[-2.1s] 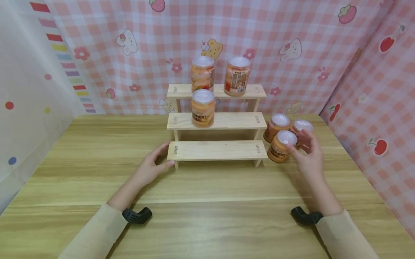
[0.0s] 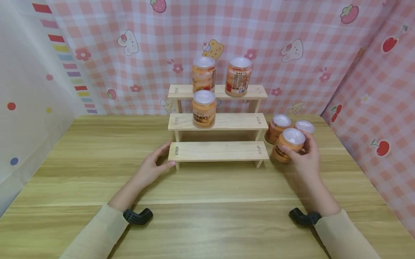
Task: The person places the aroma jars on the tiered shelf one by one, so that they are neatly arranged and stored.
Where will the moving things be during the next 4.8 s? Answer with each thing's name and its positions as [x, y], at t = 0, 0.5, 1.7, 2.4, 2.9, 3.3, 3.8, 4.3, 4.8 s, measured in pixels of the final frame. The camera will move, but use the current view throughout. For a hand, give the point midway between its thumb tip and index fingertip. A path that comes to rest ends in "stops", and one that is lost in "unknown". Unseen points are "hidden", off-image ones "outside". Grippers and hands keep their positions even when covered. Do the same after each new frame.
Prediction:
orange aroma jar with silver lid: [289, 145] [290, 139] [260, 115] [246, 106] [241, 109] stops
right hand: [286, 137] [287, 131] [259, 105] [244, 97] [239, 100] [238, 101] [239, 101] [240, 100] [245, 103]

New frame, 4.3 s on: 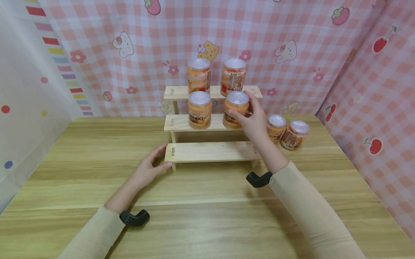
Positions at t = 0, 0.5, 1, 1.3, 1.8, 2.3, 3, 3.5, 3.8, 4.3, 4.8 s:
peach aroma jar with white text label: [294, 135] [294, 135] [294, 135] [294, 135] [294, 135] [294, 135] [294, 135] [297, 136] [301, 133] [307, 129] [307, 123]
right hand: [235, 100] [240, 104] [263, 112] [278, 119] [298, 126] [301, 129] [295, 128] [297, 129] [301, 127] [308, 121] [308, 116]

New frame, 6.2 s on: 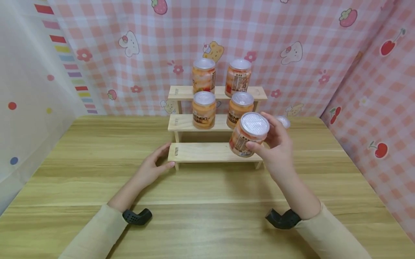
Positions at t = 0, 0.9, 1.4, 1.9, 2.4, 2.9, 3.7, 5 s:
peach aroma jar with white text label: [248, 135] [211, 139] [207, 142] stops
right hand: [249, 128] [212, 132] [208, 135] [207, 136] [207, 136] [217, 138] [259, 138] [280, 123]

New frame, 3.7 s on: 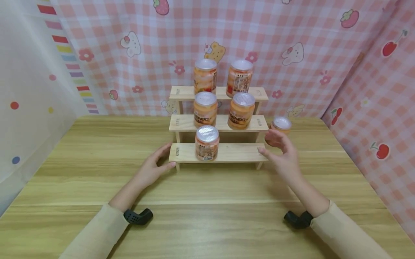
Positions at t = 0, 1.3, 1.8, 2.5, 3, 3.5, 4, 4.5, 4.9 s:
orange aroma jar with silver lid: [279, 128] [279, 128] [279, 132] [279, 132] [284, 131] [288, 131] [286, 133] [271, 137] [258, 139]
right hand: [260, 139] [281, 124] [278, 124] [276, 124] [281, 125] [285, 125] [280, 128] [264, 131] [253, 132]

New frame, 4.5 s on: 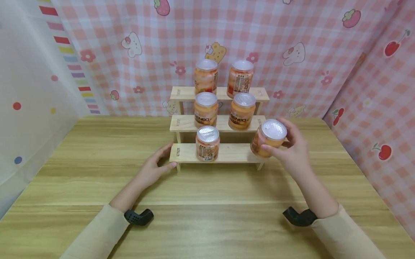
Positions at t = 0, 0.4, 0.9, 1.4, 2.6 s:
orange aroma jar with silver lid: [268, 139] [256, 140] [246, 140] [244, 143] [242, 144]
right hand: [265, 131] [254, 132] [244, 133] [241, 135] [241, 136]

